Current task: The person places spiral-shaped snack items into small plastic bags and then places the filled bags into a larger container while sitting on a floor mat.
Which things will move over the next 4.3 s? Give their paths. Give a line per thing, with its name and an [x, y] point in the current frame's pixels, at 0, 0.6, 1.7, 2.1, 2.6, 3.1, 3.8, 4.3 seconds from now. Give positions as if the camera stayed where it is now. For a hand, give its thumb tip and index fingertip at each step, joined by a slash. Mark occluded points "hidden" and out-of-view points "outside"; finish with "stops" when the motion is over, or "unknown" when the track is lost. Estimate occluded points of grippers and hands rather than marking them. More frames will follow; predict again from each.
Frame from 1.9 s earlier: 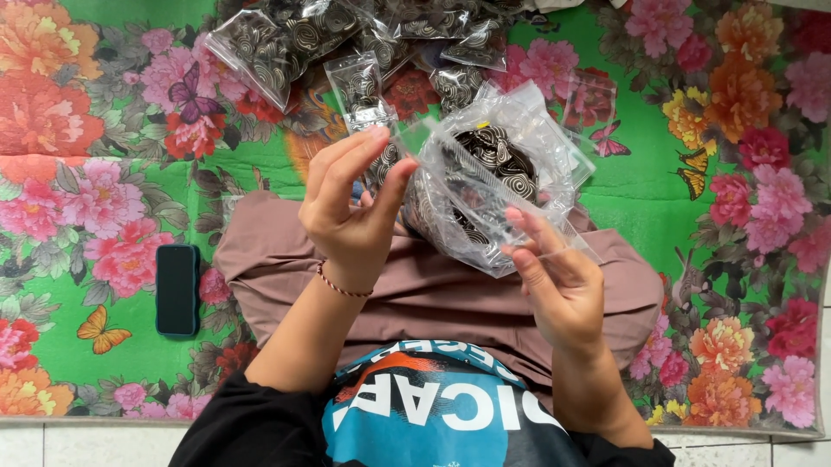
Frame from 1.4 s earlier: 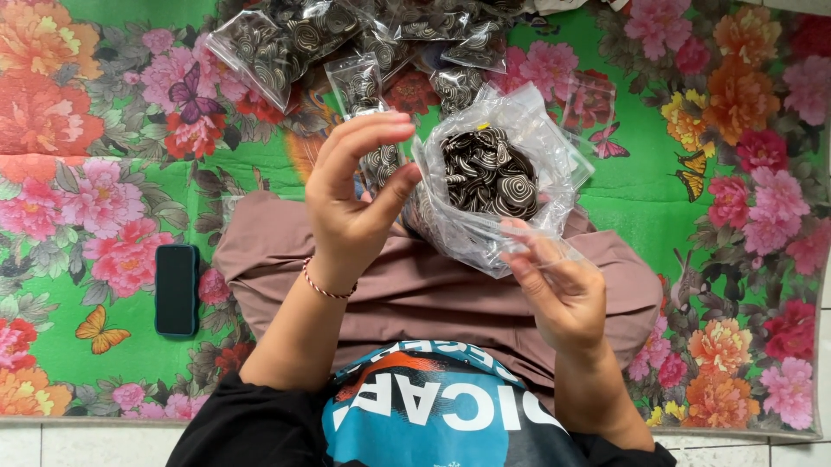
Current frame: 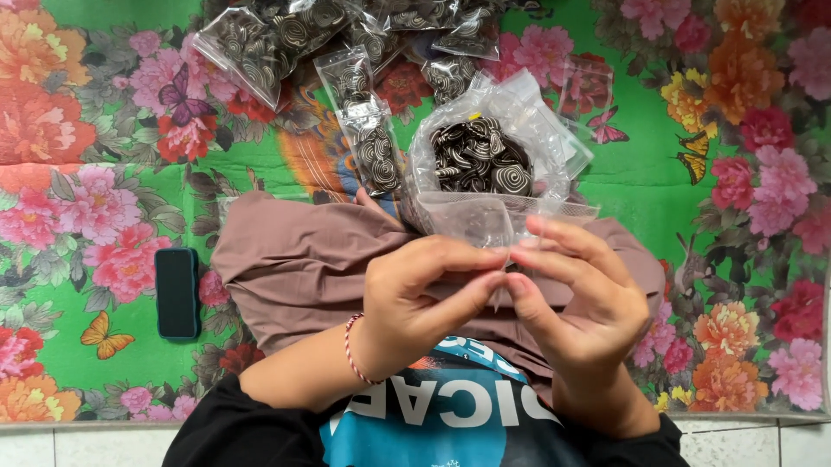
clear plastic zip bag: [500, 227] [495, 240] [476, 236] [482, 235] [509, 208] [522, 228] [516, 223] [501, 220]
left hand: [499, 279]/[499, 256] [498, 289]/[497, 272] [494, 288]/[492, 281] [478, 267]/[477, 266] [424, 230]/[420, 214] [382, 215]/[392, 211] [383, 204]/[379, 204] [363, 199]/[369, 195]
right hand: [513, 276]/[521, 253] [517, 298]/[517, 286] [499, 283]/[505, 266] [514, 260]/[516, 261] [550, 251]/[646, 251] [589, 251]/[597, 245] [590, 262]/[583, 252] [578, 265]/[563, 256]

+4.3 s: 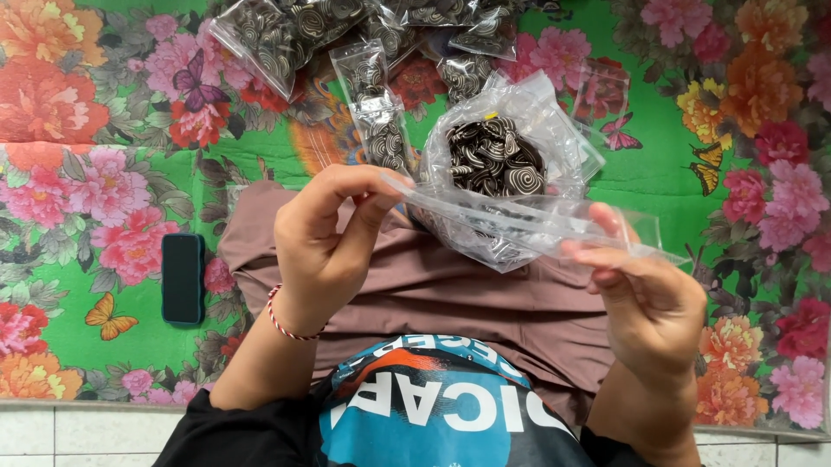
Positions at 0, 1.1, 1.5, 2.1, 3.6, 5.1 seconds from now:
clear plastic zip bag: [526, 223] [452, 214] [451, 206] [475, 214] [464, 229] [471, 215]
left hand: [387, 195]/[394, 191] [360, 223]/[336, 206] [366, 273]/[336, 251] [384, 243]/[371, 220] [384, 221]/[376, 193] [378, 167]/[384, 141]
right hand: [600, 272]/[585, 263] [544, 319]/[528, 272] [557, 267]/[544, 236] [566, 261]/[570, 261] [524, 300]/[512, 278] [477, 322]/[472, 271]

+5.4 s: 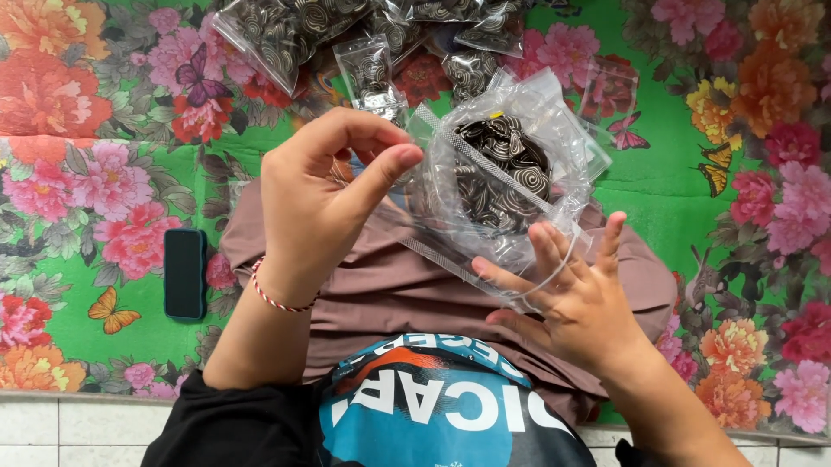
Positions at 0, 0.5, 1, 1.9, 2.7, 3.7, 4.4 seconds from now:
clear plastic zip bag: [480, 214] [482, 218] [484, 218] [492, 221] [493, 223] [486, 237] [479, 233]
left hand: [417, 149]/[402, 147] [415, 173]/[395, 171] [399, 167]/[399, 171] [413, 184]/[415, 181] [355, 179]/[422, 144] [445, 213]/[376, 85] [493, 343]/[541, 215]
right hand: [483, 312]/[473, 266] [491, 314]/[480, 268] [501, 321]/[489, 266] [511, 323]/[497, 268] [542, 358]/[516, 280] [530, 372]/[516, 256] [513, 368]/[482, 295]

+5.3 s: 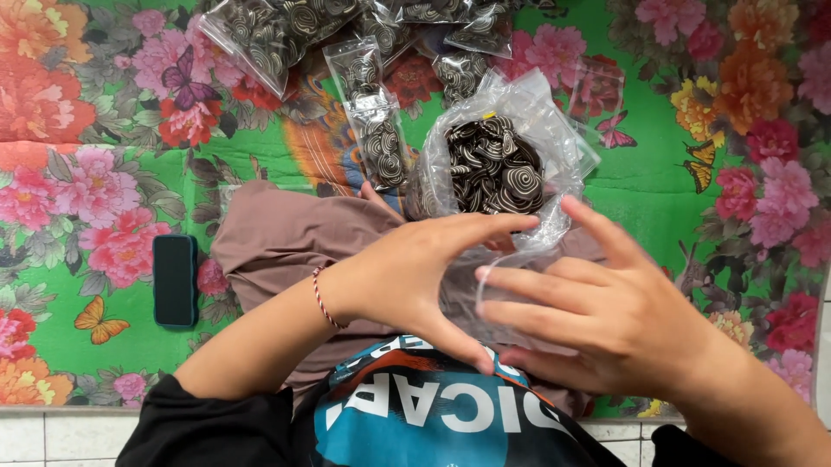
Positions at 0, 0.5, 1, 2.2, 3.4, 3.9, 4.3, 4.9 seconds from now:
clear plastic zip bag: [487, 279] [480, 340] [343, 212] [374, 178] [412, 228] [411, 208] [410, 208] [409, 201]
dark spiral-patterned snack: hidden hidden hidden hidden [518, 163] [471, 227] [471, 219] [381, 205]
left hand: [487, 369]/[534, 225] [515, 367]/[539, 294] [166, 198]/[216, 86] [245, 115]/[309, 100] [469, 278]/[382, 183] [481, 265]/[418, 160] [482, 267]/[418, 160] [480, 249]/[467, 186]
right hand: [498, 351]/[484, 311] [561, 363]/[562, 327] [535, 278]/[533, 250] [503, 234]/[530, 192] [516, 174]/[515, 165] [492, 223]/[495, 213] [499, 221]/[498, 210] [489, 242]/[481, 206]

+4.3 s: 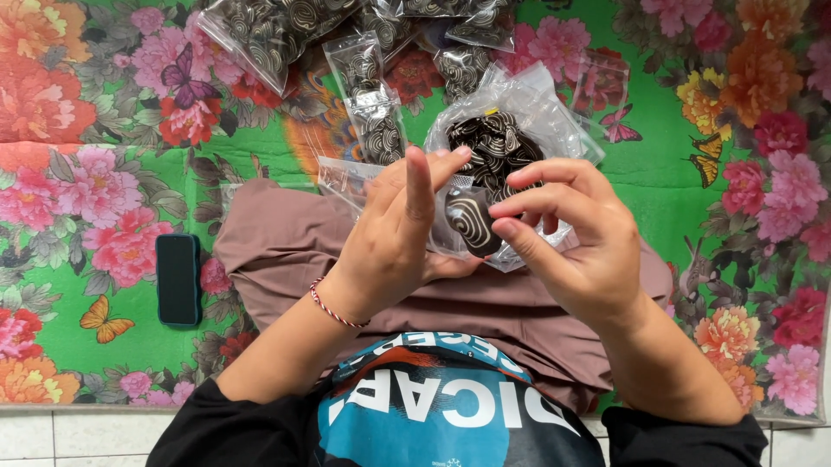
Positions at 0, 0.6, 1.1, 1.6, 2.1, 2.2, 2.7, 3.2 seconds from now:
clear plastic zip bag: [409, 210] [409, 202] [401, 194] [498, 126] [501, 168] [497, 171] [475, 210] [465, 232]
dark spiral-patterned snack: [471, 221] [380, 207] [388, 193] [425, 113] [426, 159] [426, 162] hidden hidden
left hand: [483, 270]/[417, 162] [481, 251]/[467, 188] [492, 239]/[515, 200] [402, 181]/[314, 117] [386, 165]/[386, 161] [385, 166]/[386, 163] [492, 259]/[483, 156] [490, 261]/[493, 184]
right hand: [501, 222]/[500, 212] [490, 243]/[482, 206] [484, 240]/[510, 242] [532, 204]/[537, 148] [556, 232]/[595, 242] [552, 236]/[589, 241] [516, 267]/[492, 186] [498, 257]/[493, 226]

